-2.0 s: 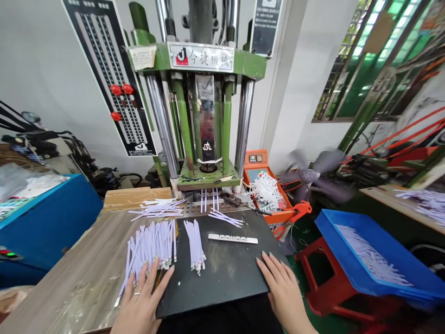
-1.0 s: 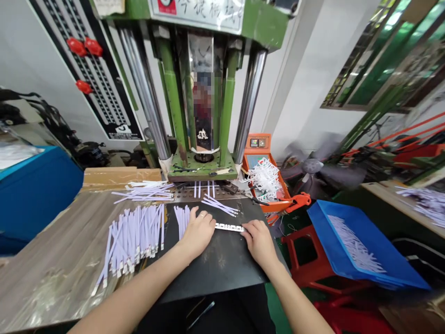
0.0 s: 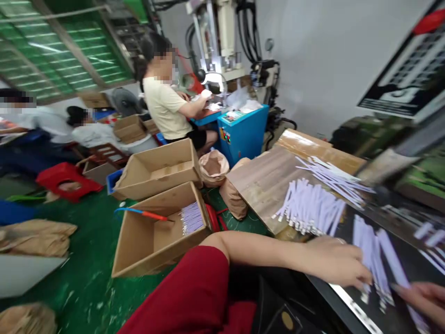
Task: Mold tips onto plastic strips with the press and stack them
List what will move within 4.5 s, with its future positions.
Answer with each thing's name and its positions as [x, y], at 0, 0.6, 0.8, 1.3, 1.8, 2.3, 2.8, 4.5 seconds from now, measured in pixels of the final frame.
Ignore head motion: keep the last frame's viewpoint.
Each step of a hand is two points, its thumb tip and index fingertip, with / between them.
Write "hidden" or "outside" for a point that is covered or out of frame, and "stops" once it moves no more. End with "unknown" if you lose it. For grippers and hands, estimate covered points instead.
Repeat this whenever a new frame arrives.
slotted metal jig bar: [353, 307] [380, 325] [380, 325] outside outside outside outside [384, 326]
set of four lilac strips: outside outside outside outside outside outside outside [413, 239]
set of four lilac strips: hidden [438, 282] [427, 295] outside outside outside outside outside
left hand: [367, 284]/[366, 280] [397, 303]/[399, 296] [366, 277]/[374, 283] [383, 317]/[393, 327] [391, 329]/outside [374, 309]/[385, 324] [383, 316]/[383, 325] unknown

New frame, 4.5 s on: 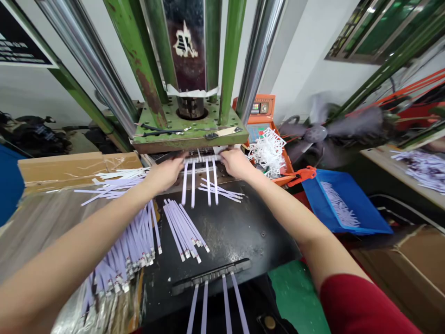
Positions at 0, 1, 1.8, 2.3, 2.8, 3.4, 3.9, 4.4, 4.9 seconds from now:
slotted metal jig bar: [211, 276] [211, 276] [215, 273] [203, 201] [196, 155] hidden hidden hidden hidden
slotted metal jig bar: [203, 159] [223, 222] [247, 224] [247, 224] [247, 224] [247, 224] [247, 224] [247, 224] [245, 230]
set of four lilac strips: [200, 182] [210, 201] [221, 186] [221, 186] [221, 186] hidden hidden hidden hidden
set of four lilac strips: [217, 304] [217, 304] [213, 312] [203, 218] [198, 171] stops
right hand: [222, 158]/[218, 155] [228, 223]/[229, 220] [246, 273]/[241, 265] unknown

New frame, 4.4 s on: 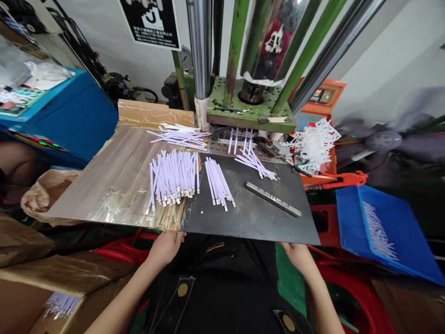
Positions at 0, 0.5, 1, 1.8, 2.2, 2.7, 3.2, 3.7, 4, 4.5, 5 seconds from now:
slotted metal jig bar: [273, 199] [271, 201] [244, 224] [254, 221] [257, 220] [257, 219] [257, 220] [260, 220] [258, 220] stops
set of four lilac strips: hidden hidden [219, 181] [265, 207] [262, 223] [273, 228] [275, 241] [279, 240] [281, 242] [275, 245] [268, 252]
left hand: [182, 232]/[184, 244] [224, 205]/[228, 206] [207, 210]/[214, 208] [238, 219]/[239, 218] [243, 221]/[243, 220] [240, 222]/[243, 219] [240, 219]/[244, 218] [240, 220]/[244, 220] [240, 218]/[249, 215] [240, 213]/[242, 214] [236, 220]/[240, 224]
right hand: [278, 239]/[274, 239] [275, 205]/[273, 202] [224, 193]/[227, 186] [272, 216]/[268, 215] [275, 225]/[268, 227] [281, 221]/[273, 223] [277, 225]/[266, 222] [290, 204]/[285, 201] [277, 202]/[271, 201] [274, 218]/[266, 209] [265, 223]/[263, 216]

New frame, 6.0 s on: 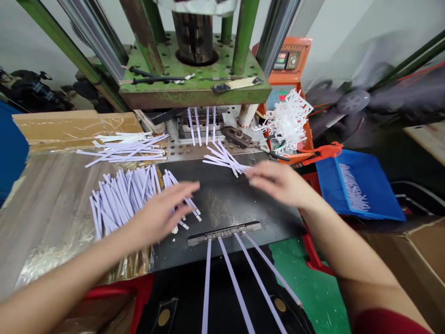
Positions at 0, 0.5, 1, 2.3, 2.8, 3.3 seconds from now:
slotted metal jig bar: hidden hidden hidden [207, 145] [203, 132] [208, 134]
set of four lilac strips: [202, 126] [197, 129] [203, 139] [226, 160] stops
left hand: [193, 205]/[202, 183] [201, 124]/[201, 127] [201, 147]/[196, 154] [174, 152]/[185, 147] [188, 161]/[197, 153] unknown

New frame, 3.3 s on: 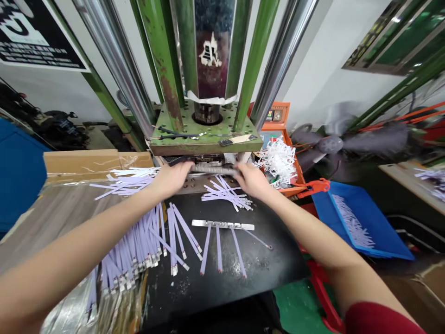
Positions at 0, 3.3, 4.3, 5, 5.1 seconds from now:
slotted metal jig bar: [211, 170] [235, 211] [258, 248] [214, 273] [214, 273]
set of four lilac strips: hidden hidden hidden [123, 255] [92, 273]
right hand: [236, 174]/[233, 170] [267, 284]/[268, 291] [277, 257]/[267, 252] [206, 244]/[202, 242] [227, 243]/[221, 245]

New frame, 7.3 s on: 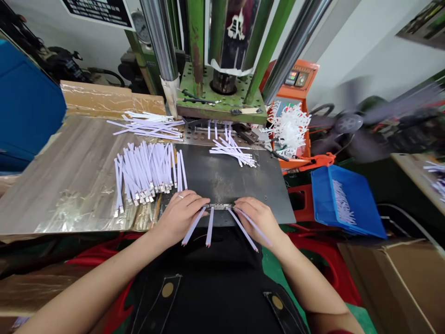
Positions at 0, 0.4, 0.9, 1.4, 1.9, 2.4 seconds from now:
slotted metal jig bar: [220, 206] [209, 214] stops
set of four lilac strips: [222, 227] [214, 236] stops
small bunch of lilac strips: [181, 171] [181, 171] [186, 176] [187, 175] [191, 177] [191, 177]
left hand: [206, 209]/[210, 202] [172, 208]/[180, 199] [180, 207]/[198, 191] [185, 206]/[199, 192] [183, 133]/[191, 123] [204, 112]/[208, 114]
right hand: [238, 209]/[231, 210] [223, 200]/[219, 205] [203, 190]/[202, 185] [203, 194]/[200, 186] [247, 126]/[243, 122] [244, 122]/[240, 115]

